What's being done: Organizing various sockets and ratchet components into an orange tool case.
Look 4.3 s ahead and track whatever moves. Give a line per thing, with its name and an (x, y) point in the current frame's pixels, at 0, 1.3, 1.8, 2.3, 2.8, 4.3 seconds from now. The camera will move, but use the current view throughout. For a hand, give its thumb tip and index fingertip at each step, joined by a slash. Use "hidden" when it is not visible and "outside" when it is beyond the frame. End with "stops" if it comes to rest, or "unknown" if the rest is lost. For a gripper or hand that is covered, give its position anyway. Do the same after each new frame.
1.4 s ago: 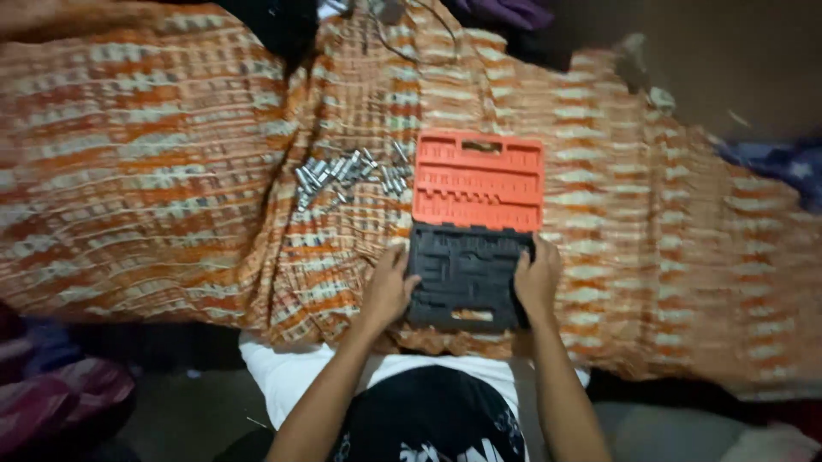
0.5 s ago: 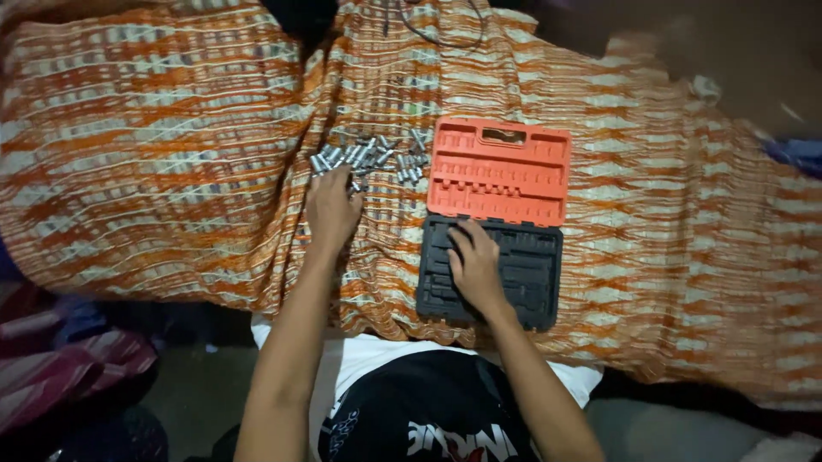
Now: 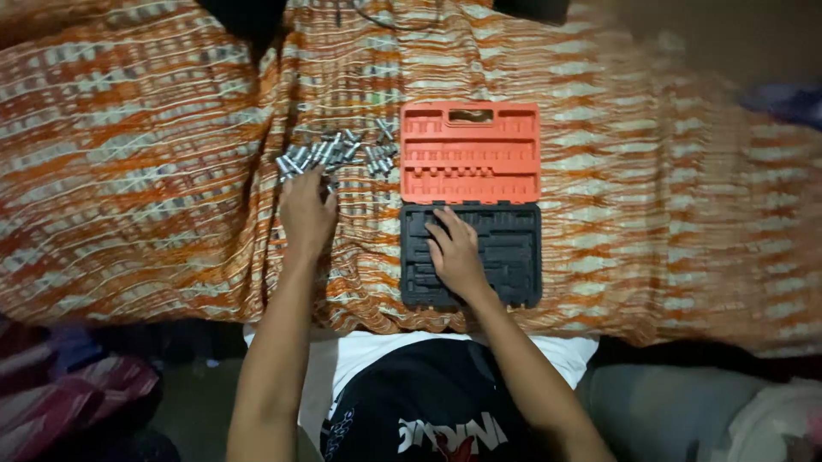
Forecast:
small chrome socket: hidden (457, 235) (500, 190) stops
left hand: (336, 196)/(321, 168) (444, 257)/(440, 239) (443, 241)/(440, 218) (418, 227)/(413, 207) (426, 232)/(426, 214) (298, 194)/(283, 159)
right hand: (429, 243)/(429, 225) (458, 259)/(457, 234) (498, 196)/(501, 183) (500, 199)/(498, 191) (496, 197)/(501, 195) (507, 219)/(509, 205)

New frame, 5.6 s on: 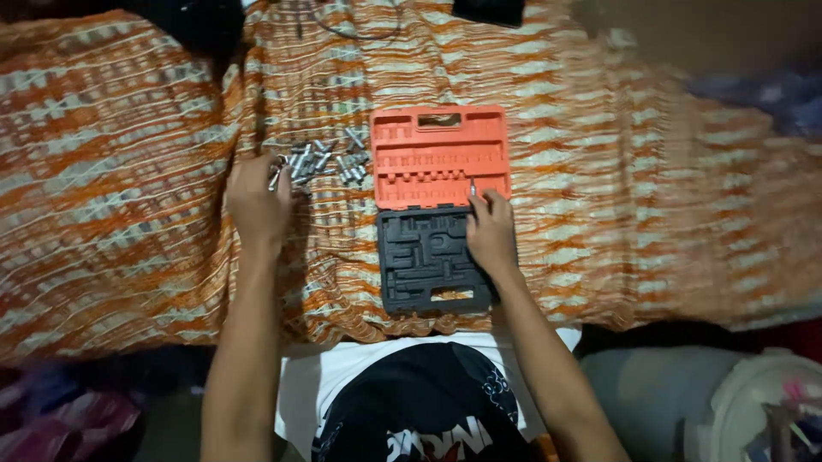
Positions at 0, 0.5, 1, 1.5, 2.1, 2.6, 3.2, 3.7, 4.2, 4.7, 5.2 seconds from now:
largest chrome deep socket: (275, 176) (416, 217) (411, 216) (384, 186) stops
large chrome deep socket: hidden (263, 210) (263, 210) (263, 210) (263, 210) (263, 210) (269, 213) (268, 214) (386, 228) (401, 209) (400, 187)
left hand: (288, 174)/(276, 159) (400, 208)/(408, 189) (399, 212)/(404, 192) (373, 201)/(366, 186) (380, 191)/(376, 185) (374, 204)/(377, 190) (270, 230)/(263, 194) (280, 227)/(271, 193) (396, 247)/(385, 208) (400, 231)/(396, 194) (376, 209)/(373, 199)
right hand: (469, 216)/(473, 196) (419, 253)/(423, 197) (408, 246)/(411, 193) (386, 208)/(389, 175) (381, 190)/(404, 171) (384, 192)/(388, 185) (418, 217)/(424, 207) (417, 219)/(421, 204) (412, 218)/(406, 198) (406, 222)/(403, 195) (400, 193)/(399, 178)

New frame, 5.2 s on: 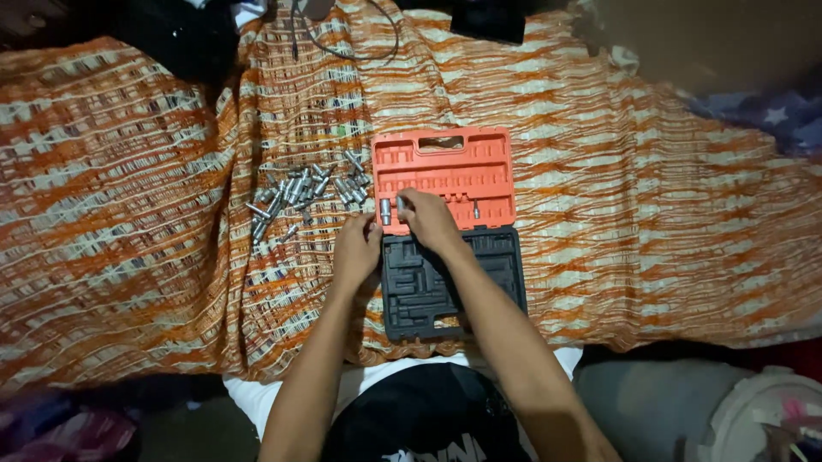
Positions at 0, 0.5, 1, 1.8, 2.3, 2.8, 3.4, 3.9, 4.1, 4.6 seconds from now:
medium chrome deep socket: hidden hidden hidden hidden hidden (375, 236) (411, 228) (418, 210) stops
left hand: (377, 227)/(373, 216) (390, 215)/(379, 213) (381, 217)/(377, 215) (290, 209)/(298, 166) (292, 212)/(293, 175) (378, 257)/(371, 219) (413, 259)/(402, 215) (385, 241)/(372, 219) (385, 235)/(374, 222) (388, 236)/(377, 226)
right hand: (401, 211)/(400, 196) (402, 204)/(412, 193) (404, 200)/(412, 193) (421, 228)/(428, 219) (424, 226)/(429, 217) (420, 226)/(417, 213) (417, 238)/(413, 216) (417, 213)/(419, 200) (417, 212)/(419, 198) (415, 212)/(439, 175)

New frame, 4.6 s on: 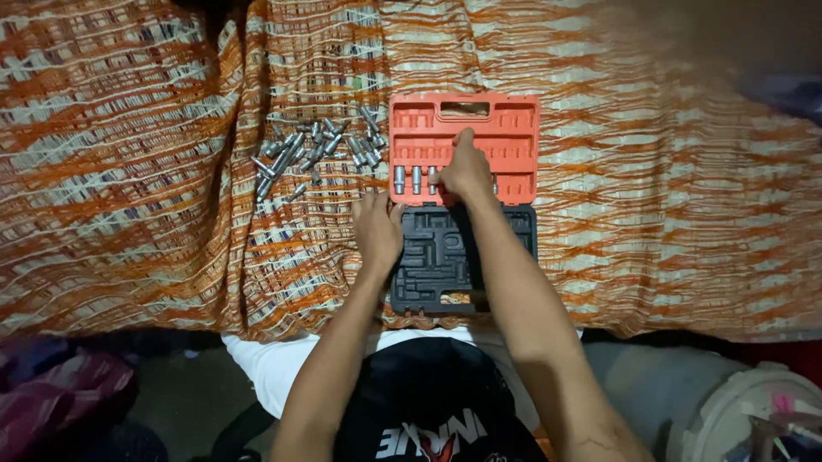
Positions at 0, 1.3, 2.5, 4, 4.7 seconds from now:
chrome deep socket: (356, 151) hidden (462, 175) (445, 183) (448, 176)
left hand: (401, 205)/(390, 193) (365, 166)/(355, 142) (414, 197)/(400, 169) (399, 210)/(389, 183) (324, 164)/(313, 150)
right hand: (431, 181)/(459, 142) (452, 202)/(458, 182) (463, 180)/(464, 162) (443, 181)/(464, 161) (450, 179)/(459, 172)

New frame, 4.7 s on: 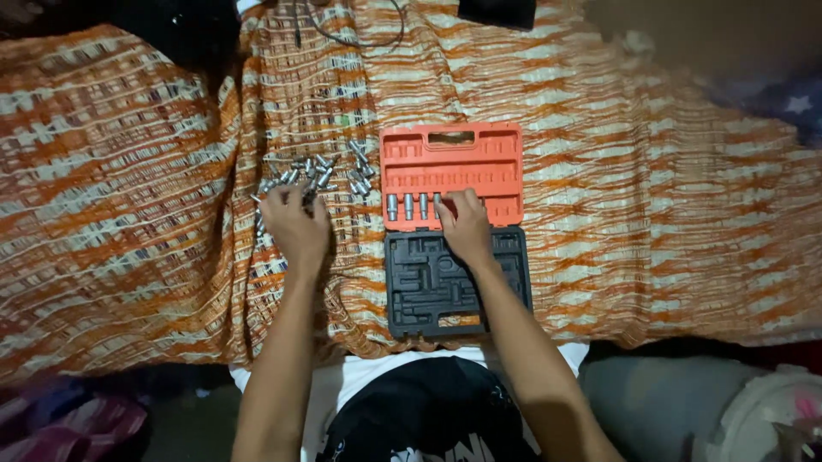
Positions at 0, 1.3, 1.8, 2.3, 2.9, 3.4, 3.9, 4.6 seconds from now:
slim chrome deep socket: (358, 153) (358, 153) (358, 153) (358, 153) hidden hidden (366, 204) (412, 244)
left hand: (317, 199)/(307, 187) (251, 222)/(245, 207) (262, 200)/(260, 184) (268, 199)/(251, 183) (342, 162)/(354, 142) (341, 163)/(349, 143) (360, 210)/(363, 197) (405, 244)/(407, 224)
right hand: (438, 206)/(446, 199) (438, 208)/(444, 200) (438, 210)/(444, 203) (443, 208)/(445, 201) (449, 206)/(449, 196) (478, 194)/(480, 181) (472, 196)/(475, 185) (422, 254)/(428, 249)

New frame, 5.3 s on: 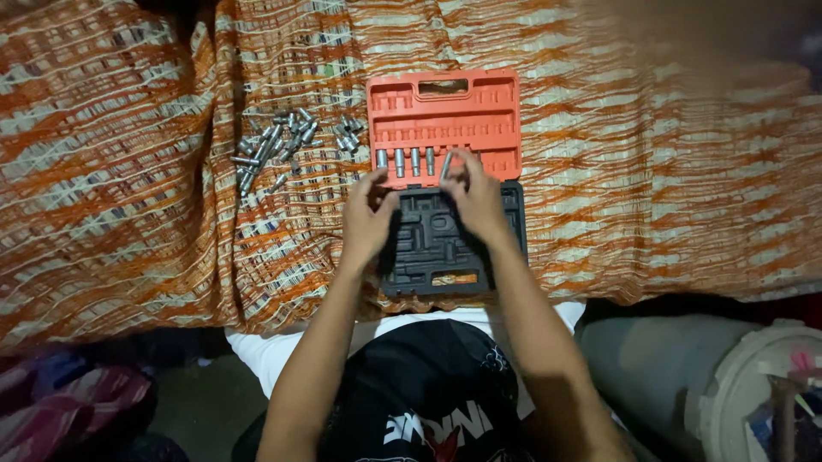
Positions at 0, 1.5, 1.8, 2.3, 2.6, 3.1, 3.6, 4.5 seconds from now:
thinnest chrome deep socket: (245, 160) (245, 160) (245, 160) (245, 160) (238, 169) (236, 171) (271, 171) (438, 184)
left hand: (397, 198)/(388, 172) (386, 192)/(373, 186) (389, 193)/(377, 184) (267, 180)/(257, 167) (235, 183)/(225, 166) (235, 182)/(227, 167) (267, 176)/(270, 162) (426, 199)/(423, 173)
right hand: (443, 183)/(450, 153) (438, 157)/(460, 146) (444, 157)/(457, 153) (452, 161)/(460, 153) (453, 162)/(461, 153) (453, 162)/(460, 153) (454, 162)/(461, 153) (436, 202)/(439, 167)

